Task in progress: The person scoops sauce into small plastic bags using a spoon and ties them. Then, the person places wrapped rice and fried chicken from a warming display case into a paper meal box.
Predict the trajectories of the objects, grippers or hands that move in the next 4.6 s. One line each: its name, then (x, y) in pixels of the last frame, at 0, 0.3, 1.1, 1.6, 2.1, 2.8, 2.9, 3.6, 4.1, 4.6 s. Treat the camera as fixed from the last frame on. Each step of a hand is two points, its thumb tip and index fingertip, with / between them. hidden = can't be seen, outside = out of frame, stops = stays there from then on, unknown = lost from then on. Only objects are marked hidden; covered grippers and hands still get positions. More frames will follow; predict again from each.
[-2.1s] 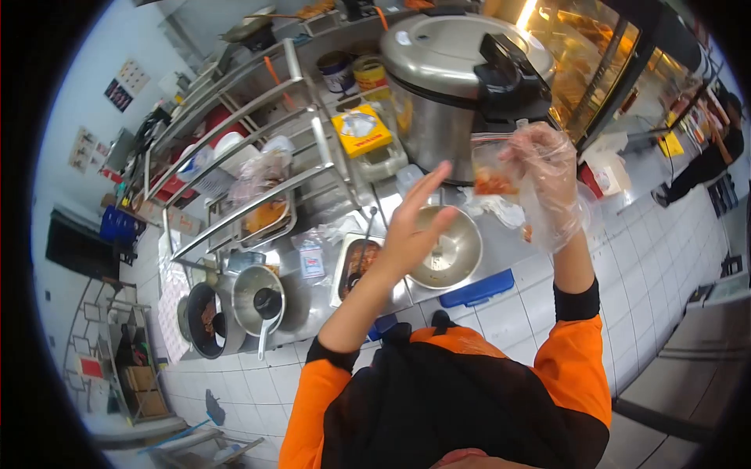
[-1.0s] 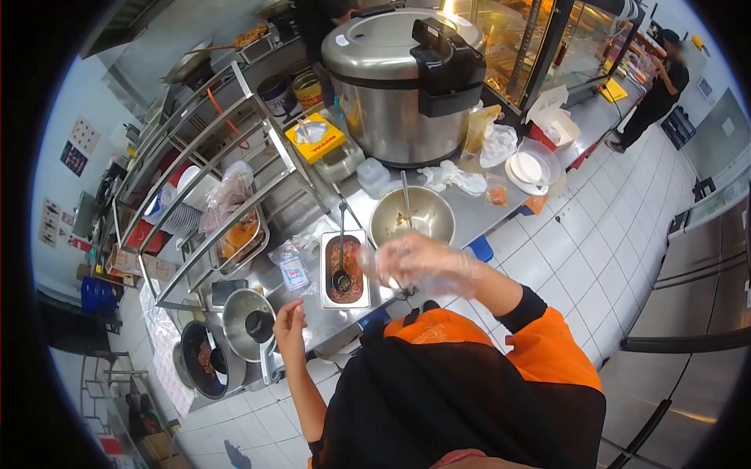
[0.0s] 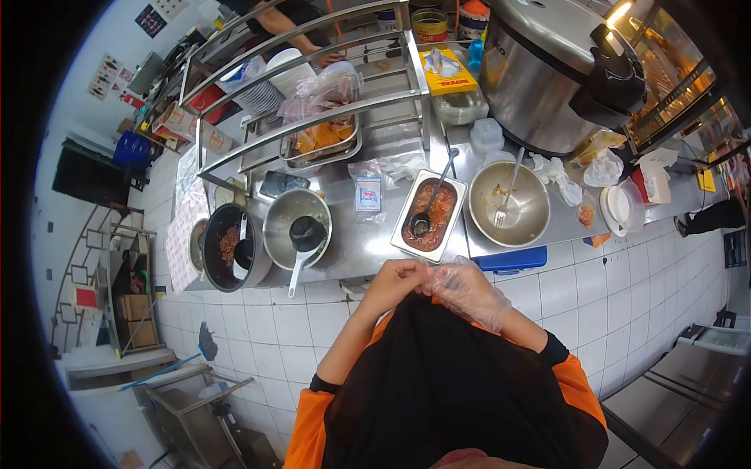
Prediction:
small clear bag of red sauce: (427, 281) (480, 243) (587, 216) (580, 220) (573, 191) (552, 195) (561, 194) (589, 199) stops
small clear bag of red sauce: (586, 215) (586, 215) (586, 215) (586, 215) (595, 219) (579, 227) (579, 228) (595, 212) stops
small clear plastic sauce bag: hidden hidden hidden hidden hidden hidden hidden hidden (386, 169) (368, 293)
left hand: (427, 268)/(431, 282) (391, 241)/(396, 240) (371, 216)/(375, 215) (392, 204)/(394, 203) (462, 182)/(464, 172) (476, 188)/(481, 165) (415, 165)/(418, 152) (398, 155)/(397, 141) (392, 158)/(390, 160) (359, 272)/(345, 291)
right hand: (428, 283)/(433, 294) (489, 237)/(491, 246) (594, 211)/(593, 206) (590, 201)/(591, 202) (599, 195)/(597, 196) (593, 200)/(596, 193) (589, 202)/(593, 193) (590, 231)/(593, 225) (543, 263)/(539, 256) (382, 281)/(380, 286)

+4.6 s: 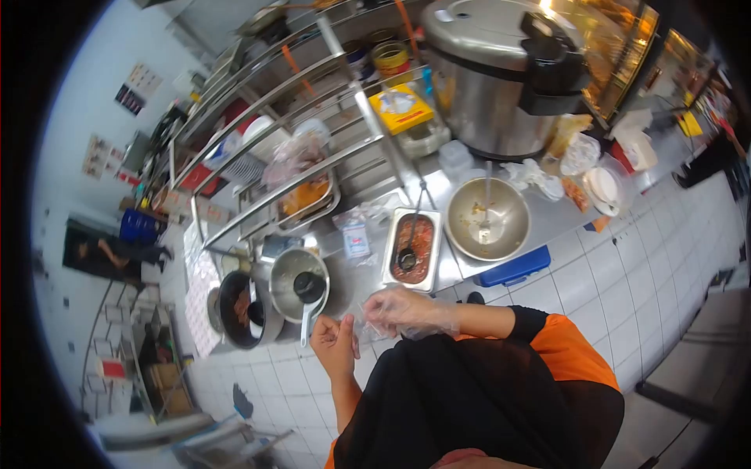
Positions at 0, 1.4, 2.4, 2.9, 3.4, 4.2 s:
small clear plastic sauce bag: (358, 332) (376, 326) (373, 333) (377, 327) (372, 323) hidden
left hand: (347, 314)/(338, 333) (374, 331)/(376, 322) (376, 335)/(372, 339) (379, 337)/(373, 335) (393, 325)/(356, 299) (410, 339)/(397, 303)
right hand: (366, 319)/(369, 323) (377, 330)/(378, 324) (379, 337)/(387, 332) (380, 326)/(386, 319) (384, 325)/(381, 320) (393, 354)/(394, 336)

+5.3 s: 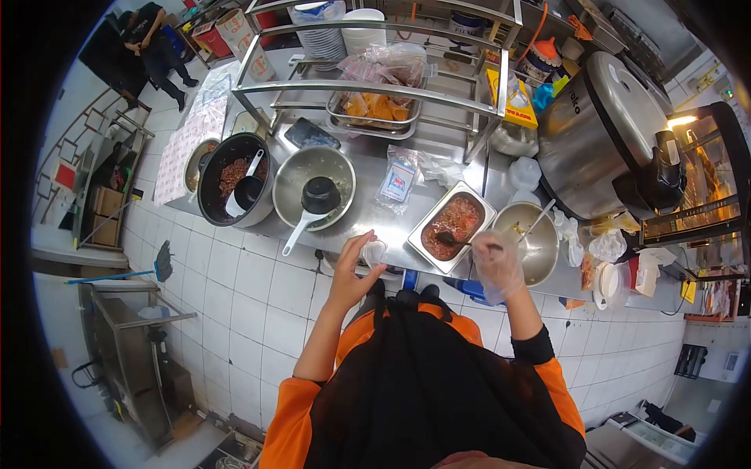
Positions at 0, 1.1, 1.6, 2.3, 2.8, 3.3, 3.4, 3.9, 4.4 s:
black long-handled sauce spoon: (467, 243) (448, 263) (468, 255) (464, 258) (469, 255) (469, 254) (469, 253) (468, 255) (474, 246)
right hand: (475, 246)/(474, 239) (456, 281)/(462, 279) (505, 259)/(492, 258) (496, 266)/(482, 264) (495, 262)/(484, 261) (503, 261)/(489, 259) (507, 260)/(492, 257) (507, 262)/(490, 259) (512, 260)/(498, 256)

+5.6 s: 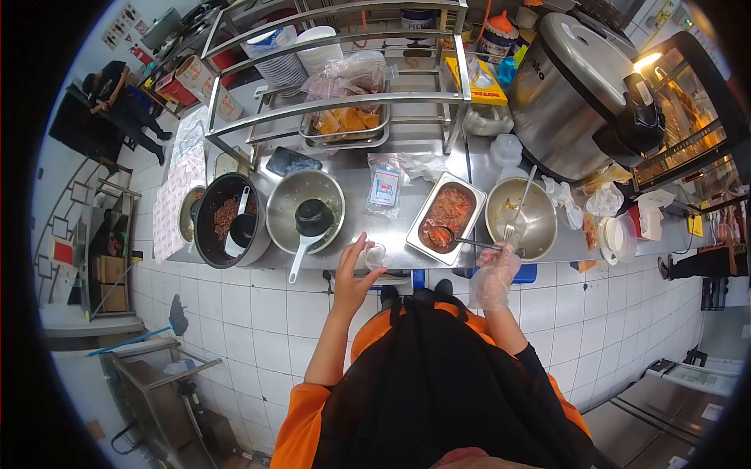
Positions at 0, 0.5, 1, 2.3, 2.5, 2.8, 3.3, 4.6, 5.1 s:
small clear plastic sauce bag: (374, 256) (368, 254) (374, 252) (374, 259) (375, 259) (391, 237) (448, 202) (437, 193) (465, 228)
black long-handled sauce spoon: (471, 242) (460, 250) (467, 244) (464, 251) (465, 248) (479, 227) (500, 183) (476, 200) hidden
left hand: (381, 271)/(364, 234) (378, 267)/(358, 235) (381, 265)/(366, 234) (382, 271)/(368, 241) (384, 270)/(369, 241) (398, 252)/(389, 219) (458, 214)/(444, 180) (449, 195)/(437, 163) (463, 207)/(466, 175)
right hand: (510, 245)/(496, 244) (492, 253)/(476, 253) (506, 249)/(490, 248) (498, 255)/(485, 252) (503, 253)/(490, 252) (518, 238)/(507, 234) (552, 192)/(537, 189) (483, 213)/(485, 207) (493, 217)/(496, 201)

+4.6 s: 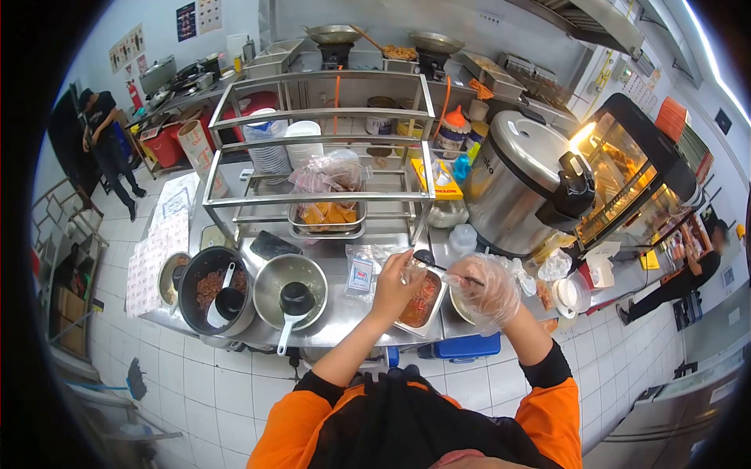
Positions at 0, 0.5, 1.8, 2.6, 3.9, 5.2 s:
small clear bag of red sauce: (543, 291) (543, 291) (543, 291) hidden (615, 253) (669, 275)
small clear bag of red sauce: (547, 301) (547, 301) (547, 301) hidden (630, 277) hidden
small clear plastic sauce bag: (412, 273) (439, 294) (611, 342) (635, 319) (658, 324) (672, 289)
left hand: (422, 274)/(412, 249) (437, 277)/(437, 255) (612, 340)/(611, 338) (552, 302)/(552, 292) (625, 257)/(621, 256) (668, 266)/(671, 259)
right hand: (453, 279)/(454, 275) (459, 286)/(460, 274) (615, 345)/(610, 344) (638, 319)/(635, 318) (661, 324)/(659, 323) (673, 294)/(674, 290)

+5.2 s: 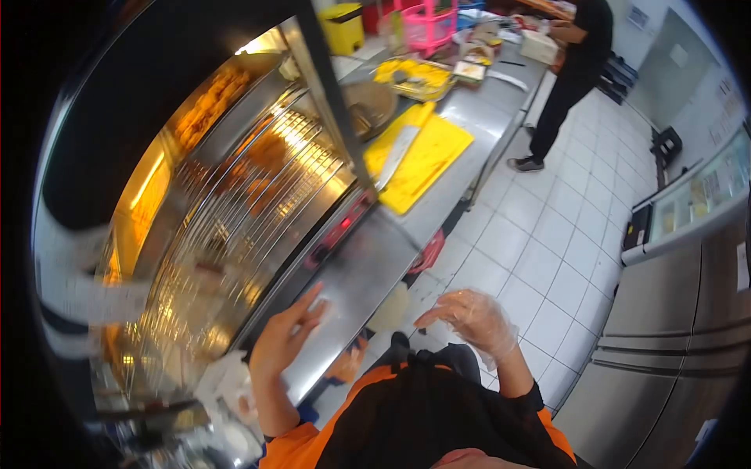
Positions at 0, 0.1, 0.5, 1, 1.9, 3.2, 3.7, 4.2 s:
small clear bag of red sauce: (382, 296) (408, 273) (527, 156) (512, 85) hidden hidden hidden hidden
small clear plastic sauce bag: (427, 319) (472, 292) (604, 230) (550, 86) hidden hidden hidden hidden
left hand: (315, 326)/(317, 285) (384, 272)/(390, 227) (525, 154)/(527, 130) (509, 77)/(499, 72) (519, 107)/(511, 105) (483, 359)/(477, 363) (375, 404)/(376, 403) (328, 459)/(332, 456)
right hand: (451, 319)/(440, 315) (496, 293)/(495, 284) (611, 221)/(607, 226) (559, 79)/(554, 85) (548, 78)/(544, 82) (445, 325)/(440, 328) (244, 357)/(233, 357) (255, 236)/(252, 217)

